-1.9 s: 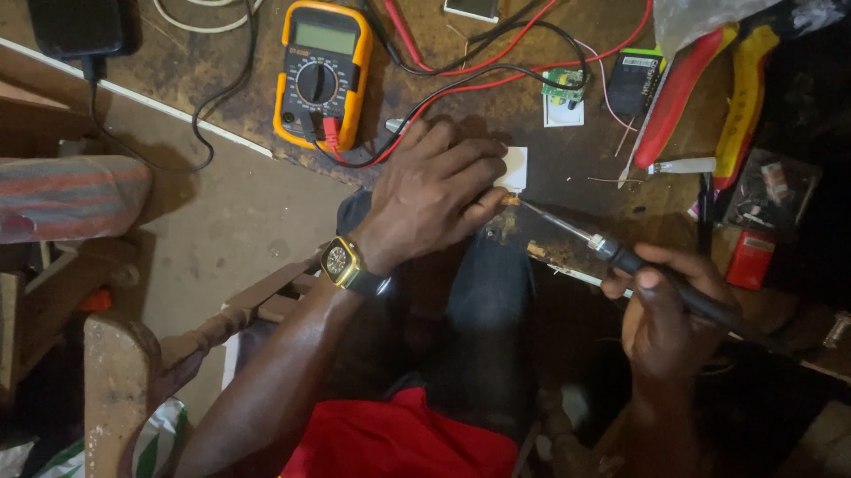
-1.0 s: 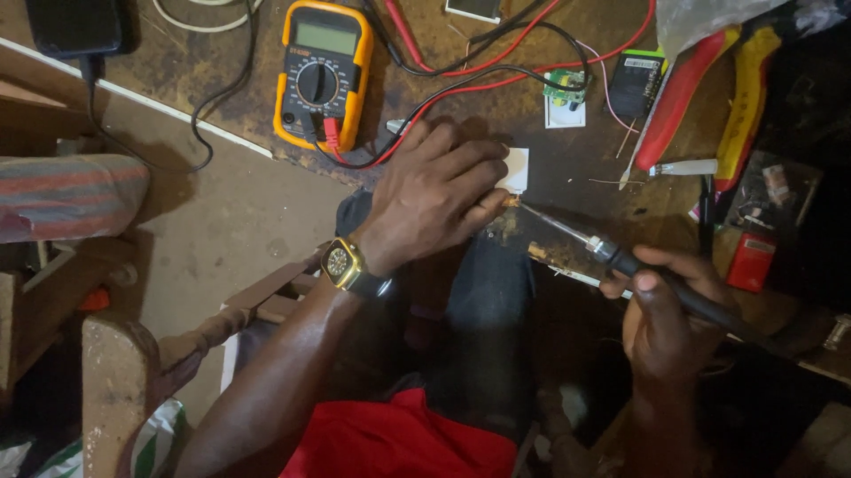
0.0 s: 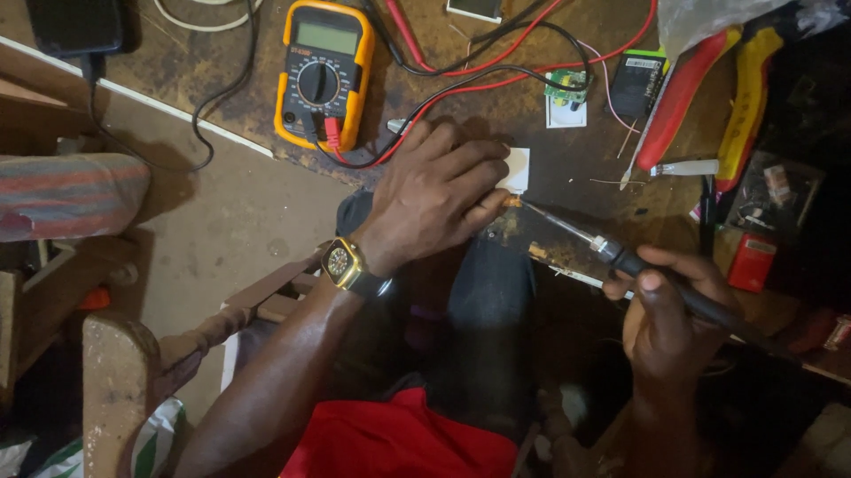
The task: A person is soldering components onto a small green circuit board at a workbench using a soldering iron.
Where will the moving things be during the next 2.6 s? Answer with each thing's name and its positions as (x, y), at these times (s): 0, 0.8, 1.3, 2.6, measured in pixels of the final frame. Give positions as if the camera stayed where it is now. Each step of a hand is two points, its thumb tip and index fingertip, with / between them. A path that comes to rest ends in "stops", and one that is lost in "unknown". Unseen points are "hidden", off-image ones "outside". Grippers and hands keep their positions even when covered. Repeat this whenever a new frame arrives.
black-handled soldering iron: (632, 263) (640, 269) (676, 303) outside
left hand: (513, 185)/(501, 172) (512, 188)/(500, 175) (514, 195)/(500, 180) (520, 298)/(546, 301)
right hand: (650, 272)/(644, 257) (659, 276)/(654, 261) (700, 322)/(694, 300) outside

